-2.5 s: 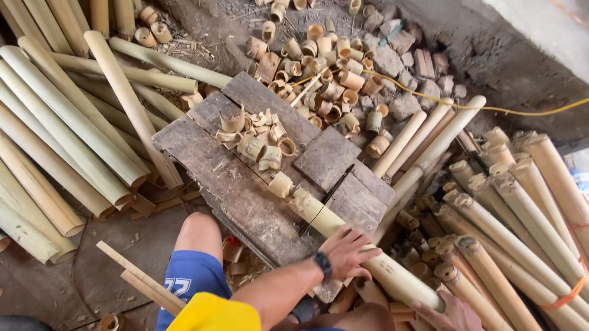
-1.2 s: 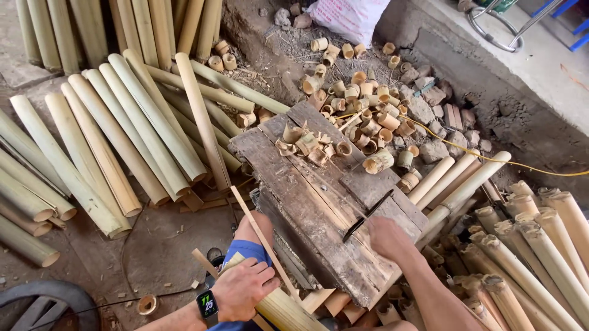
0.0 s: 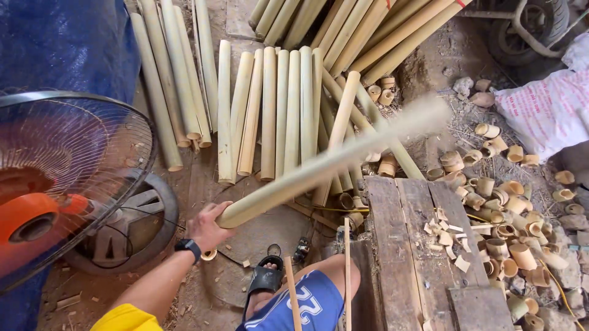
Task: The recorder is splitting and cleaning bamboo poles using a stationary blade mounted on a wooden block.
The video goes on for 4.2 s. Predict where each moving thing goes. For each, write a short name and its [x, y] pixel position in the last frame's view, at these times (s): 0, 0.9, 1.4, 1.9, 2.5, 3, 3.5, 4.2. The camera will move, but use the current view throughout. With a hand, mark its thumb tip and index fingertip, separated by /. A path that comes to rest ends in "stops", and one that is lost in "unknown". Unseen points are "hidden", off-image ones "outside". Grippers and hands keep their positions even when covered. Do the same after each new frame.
left hand: [235, 231]/[231, 203] outside unknown

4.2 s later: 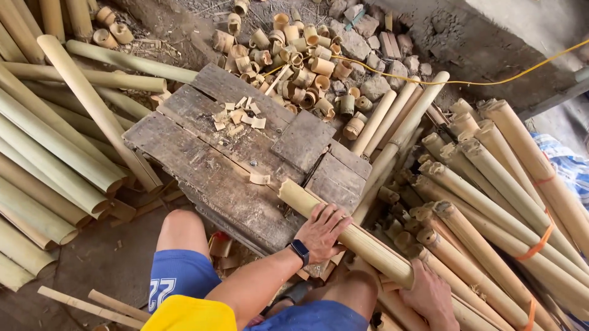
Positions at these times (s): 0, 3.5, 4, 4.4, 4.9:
yellowish bamboo pole: [377, 253] hidden hidden [335, 232] [361, 243]
thin bamboo measuring stick: [379, 245] hidden hidden [338, 233] [369, 237]
left hand: [342, 248]/[351, 216] [296, 262]/[298, 261] [349, 263]/[357, 258] [342, 228]/[344, 227] [348, 251]/[358, 225]

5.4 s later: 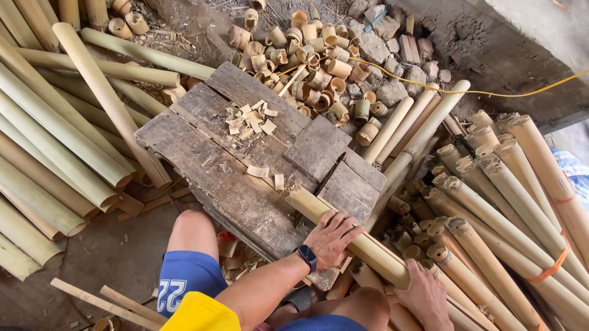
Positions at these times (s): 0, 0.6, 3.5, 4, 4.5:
thin bamboo measuring stick: [377, 244] hidden outside outside outside
left hand: [341, 251]/[362, 227] [358, 263]/[363, 235] [272, 132]/[271, 130] [299, 289]/[313, 275] [318, 301]/[325, 283]
right hand: [396, 291]/[410, 266] [398, 292]/[419, 274] outside [361, 327]/outside [387, 322]/[376, 326]

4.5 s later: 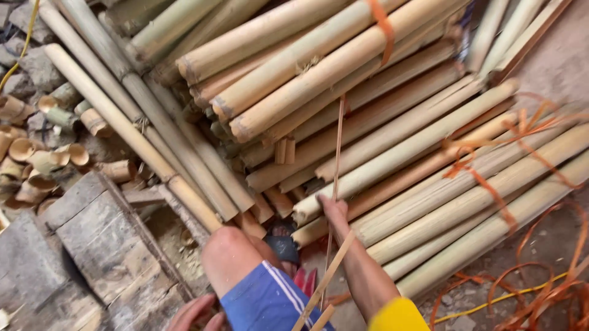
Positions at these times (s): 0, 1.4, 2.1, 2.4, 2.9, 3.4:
pale cream bamboo pole: [405, 152] [278, 267] [283, 178] [282, 173] [277, 175] [272, 167]
thin bamboo measuring stick: [335, 193] [225, 328] [203, 255] [195, 252] hidden hidden
right hand: [320, 195]/[323, 206] outside/[216, 320] [263, 251]/[243, 221] [261, 245]/[245, 211] [258, 249]/[253, 201] [263, 231]/[264, 187]

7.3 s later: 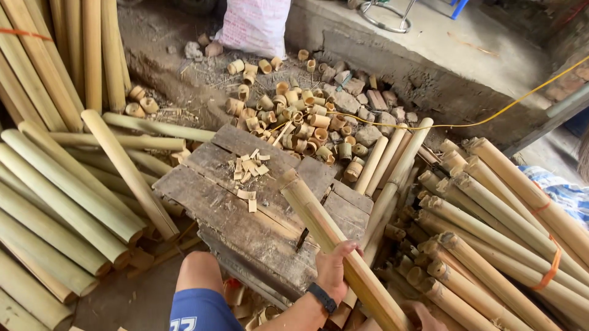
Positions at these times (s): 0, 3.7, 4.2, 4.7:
pale cream bamboo pole: [345, 253] [45, 218] hidden hidden
thin bamboo measuring stick: [348, 255] hidden hidden outside
short pale bamboo offcut: hidden [218, 213] [218, 213] [291, 218]
left hand: [354, 245]/[350, 242] [110, 268]/[113, 273] [117, 213]/[97, 203] [271, 198]/[270, 201]

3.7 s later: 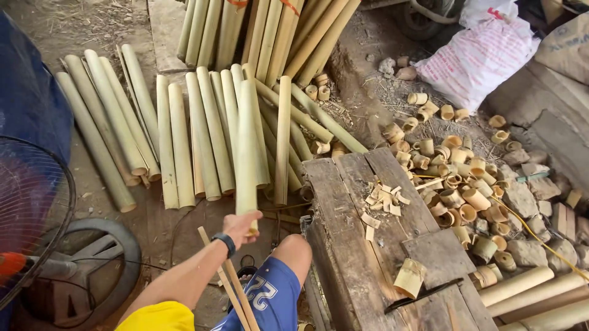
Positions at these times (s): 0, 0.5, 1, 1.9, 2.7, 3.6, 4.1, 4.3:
short pale bamboo offcut: [410, 278] [410, 278] [448, 298] hidden hidden hidden hidden hidden
left hand: [260, 215]/[256, 218] [287, 177]/[276, 160] [406, 247]/[400, 247] unknown

